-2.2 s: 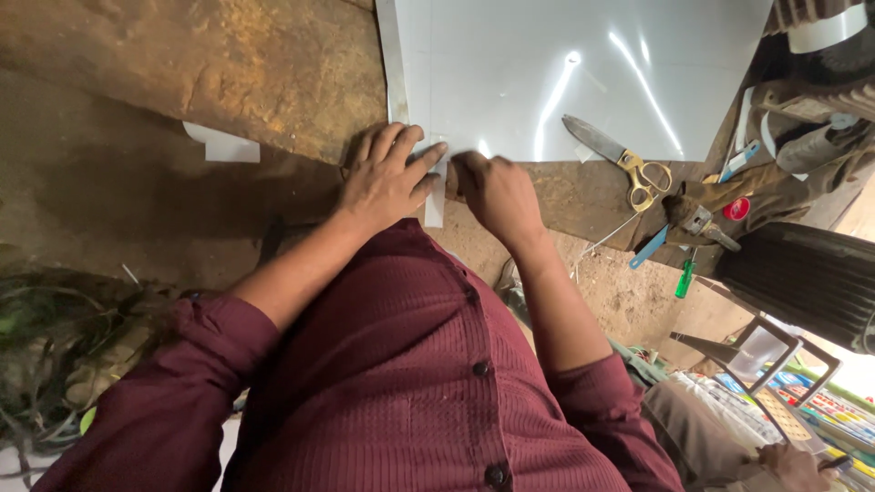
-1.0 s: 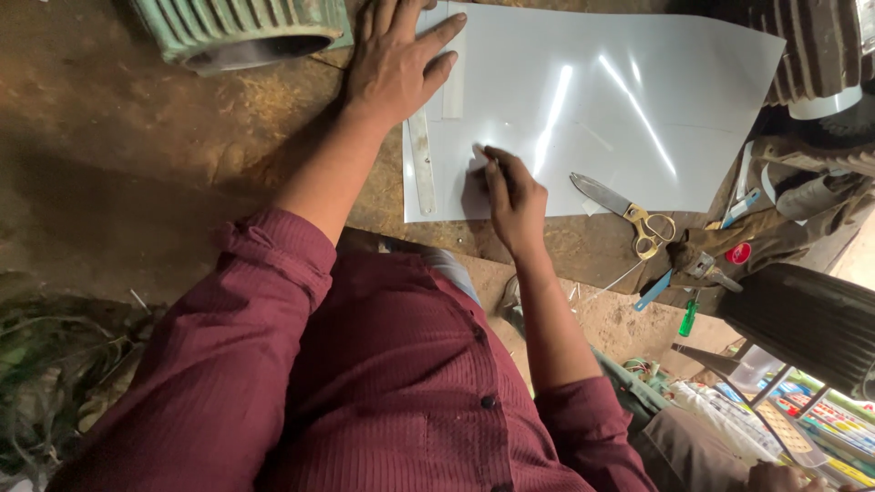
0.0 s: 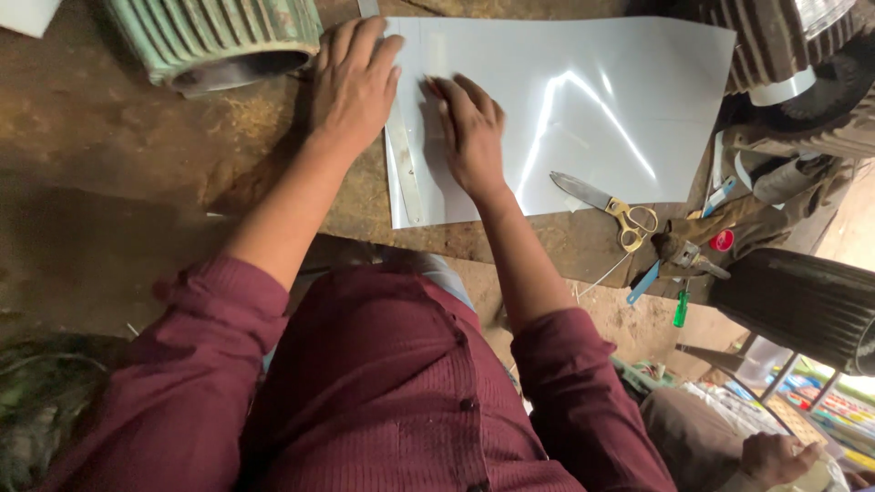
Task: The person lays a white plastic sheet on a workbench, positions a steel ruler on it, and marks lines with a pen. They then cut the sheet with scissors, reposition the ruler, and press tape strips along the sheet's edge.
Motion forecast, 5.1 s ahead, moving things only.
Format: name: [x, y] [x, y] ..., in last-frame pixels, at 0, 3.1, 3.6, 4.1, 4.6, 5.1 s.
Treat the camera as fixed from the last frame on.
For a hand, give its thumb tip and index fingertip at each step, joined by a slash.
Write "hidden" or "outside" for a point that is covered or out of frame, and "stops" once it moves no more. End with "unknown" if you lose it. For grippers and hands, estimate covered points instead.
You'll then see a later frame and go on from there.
steel ruler: [396, 128] hidden [435, 137] [437, 141] [415, 131] [414, 145]
red pen: [431, 85] [472, 175] [450, 216] [477, 178] [503, 141] [455, 257]
translucent plastic strip: [436, 61] [526, 135] [526, 135] [526, 135] [533, 118] [453, 253]
right hand: [440, 103]/[438, 77] [482, 191]/[484, 180] [460, 232]/[451, 202] unknown

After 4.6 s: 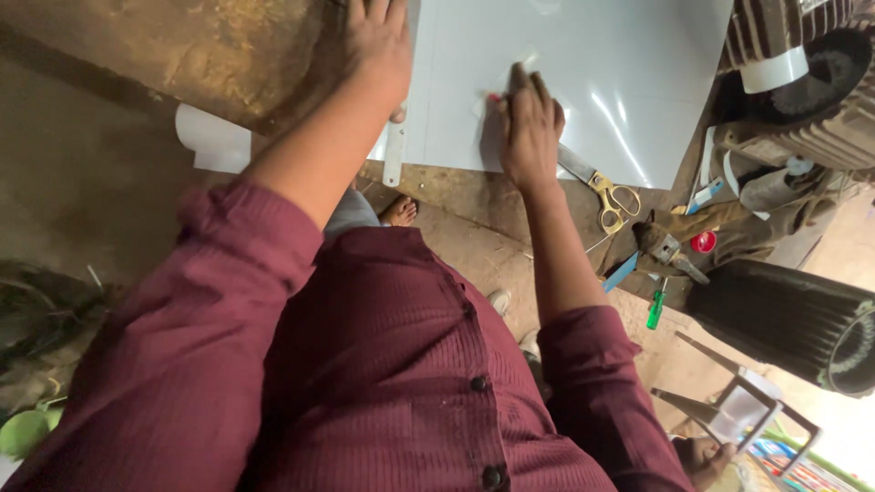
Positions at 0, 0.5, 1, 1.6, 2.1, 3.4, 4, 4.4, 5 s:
steel ruler: [407, 66] [402, 66] [402, 66] [402, 66] [402, 66] [402, 66] [402, 66] [402, 66] [443, 57]
red pen: [496, 100] [431, 206] [468, 193] [447, 167] [450, 171] [468, 99] outside [458, 15] [480, 120]
translucent plastic strip: [526, 68] [427, 189] [431, 189] [436, 193] [432, 192] [447, 30] [448, 26] [449, 0] [510, 60]
left hand: [394, 112]/[399, 18] [422, 190]/[430, 155] [425, 194]/[430, 158] [429, 200]/[434, 162] [426, 202]/[431, 165] [439, 22]/outside [446, 20]/outside [429, 18]/outside [440, 60]/outside
right hand: [501, 109]/[512, 90] [439, 210]/[441, 198] [470, 204]/[471, 188] [452, 184]/[453, 164] [453, 186]/[453, 163] [473, 109]/[473, 91] [472, 1]/outside [468, 52]/[469, 7] [433, 177]/[477, 120]

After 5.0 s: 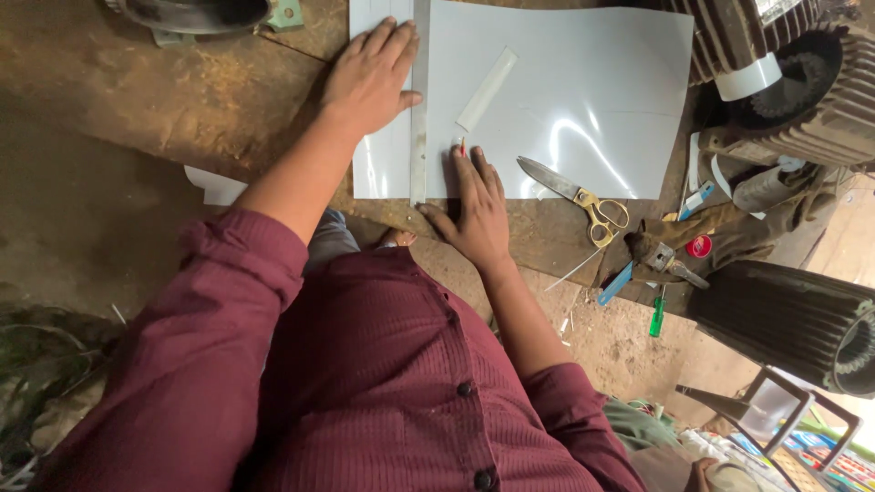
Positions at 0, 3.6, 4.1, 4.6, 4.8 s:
steel ruler: [420, 98] hidden hidden [423, 119] [425, 110]
red pen: [463, 149] [458, 176] [431, 195] [458, 180] [469, 175]
right hand: [423, 207]/[460, 150] [461, 181]/[459, 160] [436, 203]/[434, 182] unknown

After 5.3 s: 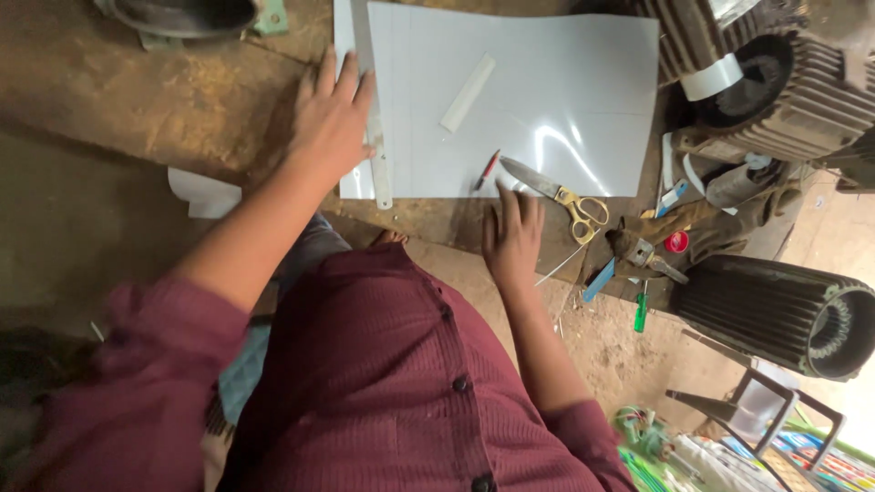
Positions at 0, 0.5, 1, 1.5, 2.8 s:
left hand: [371, 155]/[369, 72] [368, 203]/[368, 166] [365, 201]/[375, 173] [351, 191]/[362, 167] [348, 160]/[346, 133]
right hand: [488, 220]/[495, 196] [474, 338]/[474, 323] [452, 348]/[454, 333] [441, 358]/[446, 343] [749, 332]/[709, 291]

